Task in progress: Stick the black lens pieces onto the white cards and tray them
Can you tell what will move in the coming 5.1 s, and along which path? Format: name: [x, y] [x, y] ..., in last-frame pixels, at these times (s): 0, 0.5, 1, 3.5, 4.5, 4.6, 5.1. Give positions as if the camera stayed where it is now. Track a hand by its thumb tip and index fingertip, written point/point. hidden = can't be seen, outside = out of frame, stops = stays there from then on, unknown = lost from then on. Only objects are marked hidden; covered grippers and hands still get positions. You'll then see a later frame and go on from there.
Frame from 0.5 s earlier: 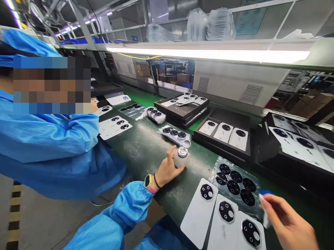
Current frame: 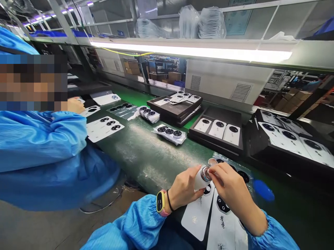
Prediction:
white solvent dispenser bottle with metal lid: [202, 178] [203, 181] [205, 182] [174, 148] stops
white wiping cloth: [210, 172] [210, 177] [212, 177] [259, 241] [247, 224] [248, 222] [246, 219]
left hand: [205, 184]/[202, 165] [205, 188]/[202, 168] [208, 188]/[204, 167] outside outside stops
right hand: [212, 170]/[209, 177] [213, 173]/[210, 181] [214, 174]/[211, 181] [257, 236]/[251, 236] [255, 234]/[243, 219] [256, 232]/[243, 218] [254, 226]/[244, 218]

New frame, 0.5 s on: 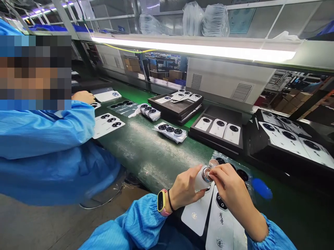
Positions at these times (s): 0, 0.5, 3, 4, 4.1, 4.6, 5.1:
white solvent dispenser bottle with metal lid: [203, 178] [205, 179] [174, 146] stops
white wiping cloth: [211, 174] [213, 174] [256, 231] [245, 216] [245, 214] [244, 211] [244, 208]
left hand: [205, 185]/[203, 165] [208, 185]/[205, 164] outside [244, 248]/outside [243, 249]/outside [243, 248]/outside outside
right hand: [213, 171]/[210, 178] [215, 171]/[211, 178] [254, 232]/[249, 232] [252, 230]/[241, 215] [254, 228]/[241, 215] [252, 222]/[242, 215] [253, 216]/[244, 213]

